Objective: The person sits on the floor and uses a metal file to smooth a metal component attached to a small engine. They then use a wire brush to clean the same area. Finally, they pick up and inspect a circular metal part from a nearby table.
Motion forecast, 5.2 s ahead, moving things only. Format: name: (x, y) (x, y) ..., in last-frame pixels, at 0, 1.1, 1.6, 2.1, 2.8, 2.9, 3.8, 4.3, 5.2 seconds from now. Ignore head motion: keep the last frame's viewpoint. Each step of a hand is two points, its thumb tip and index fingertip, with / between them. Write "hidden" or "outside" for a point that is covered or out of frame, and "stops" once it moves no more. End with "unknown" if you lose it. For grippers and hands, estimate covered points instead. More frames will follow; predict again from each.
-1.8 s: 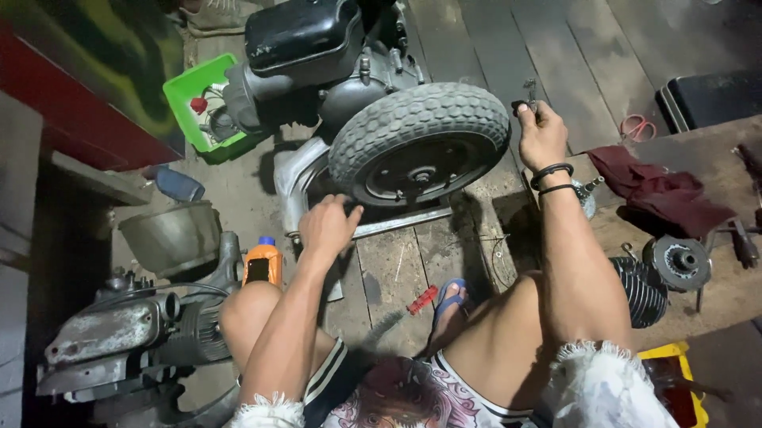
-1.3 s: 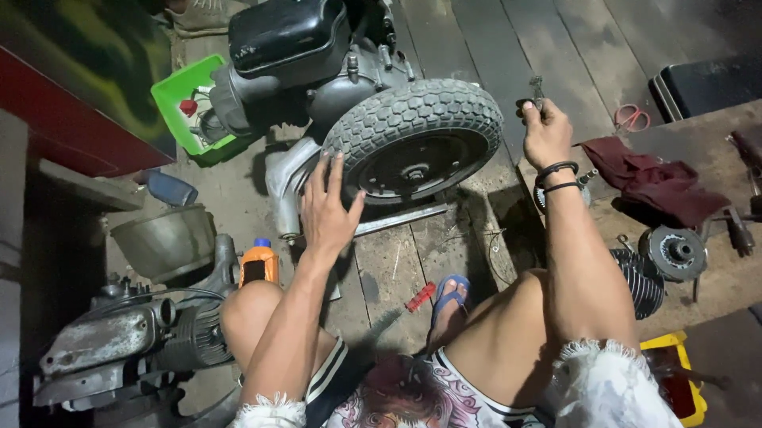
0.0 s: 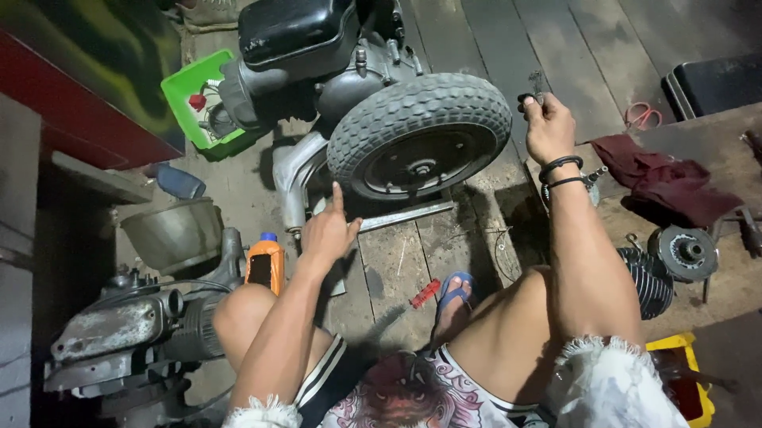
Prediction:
left hand: (357, 224)/(335, 185) (367, 214)/(338, 171) (369, 231)/(364, 202) (365, 195)/(341, 156) (364, 218)/(348, 192) (363, 212)/(348, 186) (359, 203)/(339, 168) (357, 205)/(343, 190) (354, 209)/(336, 180)

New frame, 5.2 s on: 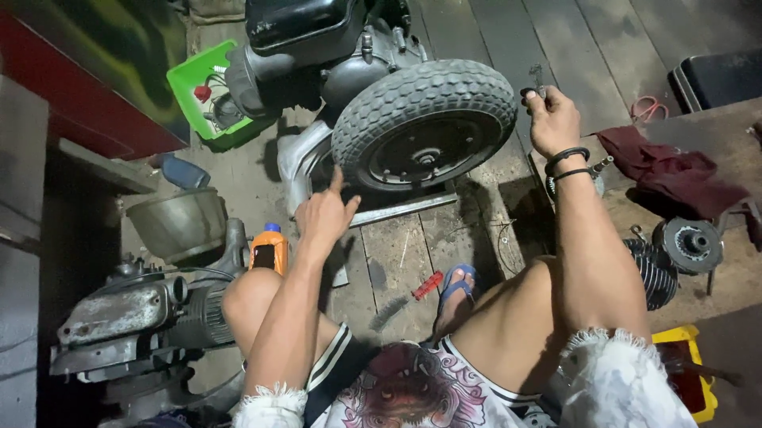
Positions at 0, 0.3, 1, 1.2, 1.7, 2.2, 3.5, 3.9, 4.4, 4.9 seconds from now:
small metal hand tool: (538, 86) (539, 85) (539, 85) (540, 86) (541, 88) (537, 87) (537, 88) (537, 88) (542, 80) (525, 77)
left hand: (357, 201)/(339, 173) (358, 198)/(345, 180) (363, 203)/(342, 159) (361, 206)/(345, 177) (370, 196)/(362, 175) (365, 181)/(352, 154) (369, 191)/(360, 158) (370, 195)/(348, 148) (360, 196)/(356, 183) (356, 196)/(359, 178)
right hand: (533, 97)/(530, 105) (532, 96)/(528, 103) (533, 95)/(532, 107) (532, 96)/(531, 105) (534, 98)/(532, 108) (531, 98)/(530, 107) (529, 98)/(529, 109) (530, 96)/(531, 108) (535, 89)/(533, 99) (533, 90)/(532, 84)

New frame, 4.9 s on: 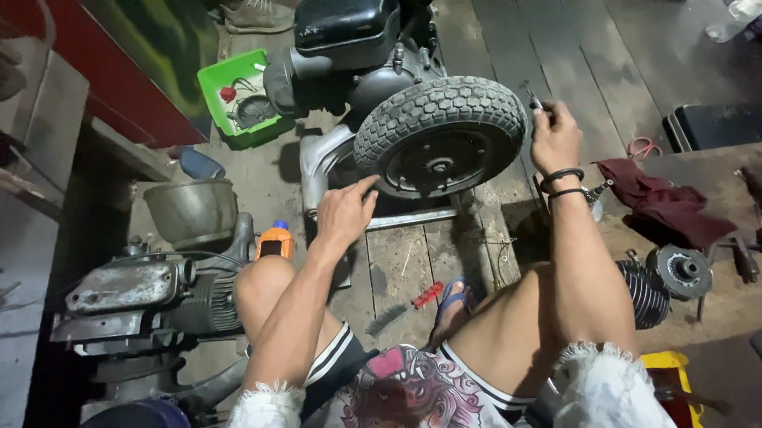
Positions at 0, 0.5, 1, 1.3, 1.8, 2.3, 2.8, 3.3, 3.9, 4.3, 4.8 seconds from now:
scooter wheel with treaded tire: (439, 138) (438, 149) (450, 118) (457, 108) (456, 113) (455, 112) (459, 111) (456, 114) stops
small metal hand tool: (533, 101) (514, 103) (449, 29) (451, 36) (449, 41) (448, 39) (451, 29) (446, 29) (444, 32) (445, 30) (441, 41)
left hand: (372, 196)/(376, 181) (386, 184)/(387, 166) (428, 125)/(419, 87) (433, 125)/(424, 86) (436, 130)/(427, 91) stops
right hand: (540, 112)/(540, 108) (512, 111)/(513, 103) (462, 37)/(467, 37) (463, 42)/(467, 38) (462, 42)/(468, 42) (462, 41)/(467, 43) (463, 30)/(469, 37) (461, 36)/(466, 40) (457, 36)/(463, 43) (457, 37)/(463, 43) (457, 61)/(463, 59)

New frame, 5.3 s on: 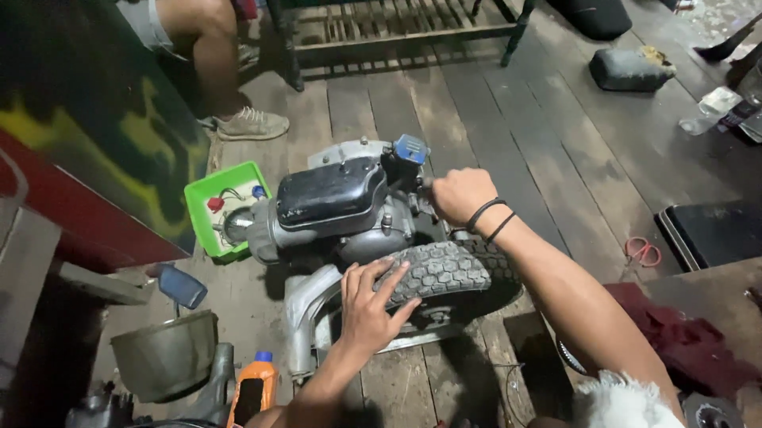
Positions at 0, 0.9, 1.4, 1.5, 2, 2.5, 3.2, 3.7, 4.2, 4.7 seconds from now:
right hand: (438, 192)/(448, 195) (424, 195)/(436, 193) (419, 198)/(424, 197) (408, 192)/(418, 208) (419, 195)/(419, 195) (418, 196)/(422, 197) (422, 186)/(418, 185) (423, 185)/(418, 187) (416, 195)/(421, 198) (415, 189)/(419, 189)

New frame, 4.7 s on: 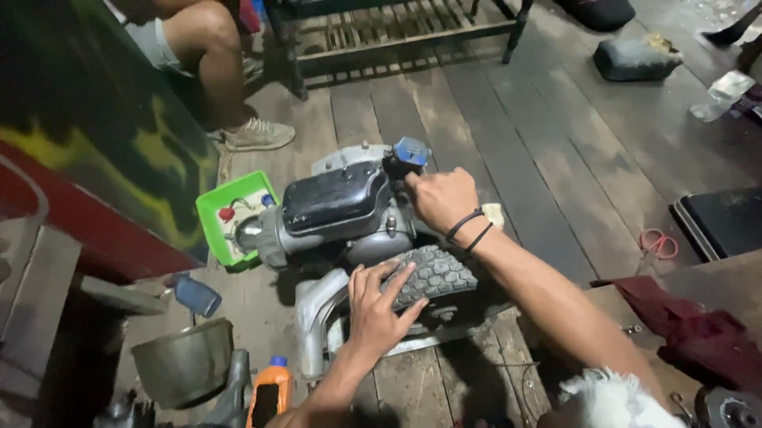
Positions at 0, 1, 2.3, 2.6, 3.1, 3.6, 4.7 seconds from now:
small metal hand tool: hidden hidden (475, 181) (562, 226) (543, 222) (529, 241) (535, 258)
left hand: (423, 301)/(413, 266) (425, 295)/(412, 262) (423, 294)/(410, 259) (416, 295)/(401, 260) (332, 313)/(323, 308) (298, 304)/(291, 317) (328, 303)/(308, 288)
right hand: (418, 189)/(423, 190) (413, 192)/(416, 201) (495, 187)/(492, 183) (568, 233)/(568, 239) (550, 237)/(548, 235) (525, 251)/(528, 249) (528, 267)/(532, 270)

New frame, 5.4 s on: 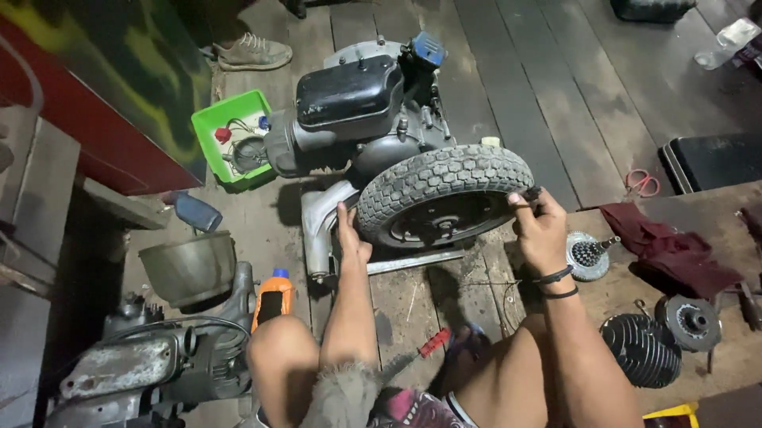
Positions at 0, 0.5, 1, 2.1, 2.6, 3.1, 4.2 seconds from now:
small metal hand tool: (531, 195) (532, 191) (487, 187) (475, 192) (482, 186) (369, 258) (558, 320)
left hand: (339, 199)/(355, 201) (329, 216)/(338, 214) (348, 207)/(361, 215) (356, 243)/(365, 220) (313, 203)/(308, 205) (313, 193)/(292, 188) (316, 193)/(302, 185)
right hand: (515, 197)/(514, 204) (516, 192)/(517, 205) (482, 199)/(484, 192) (473, 206)/(473, 200) (483, 200)/(476, 200) (361, 264)/(368, 259) (561, 320)/(568, 320)

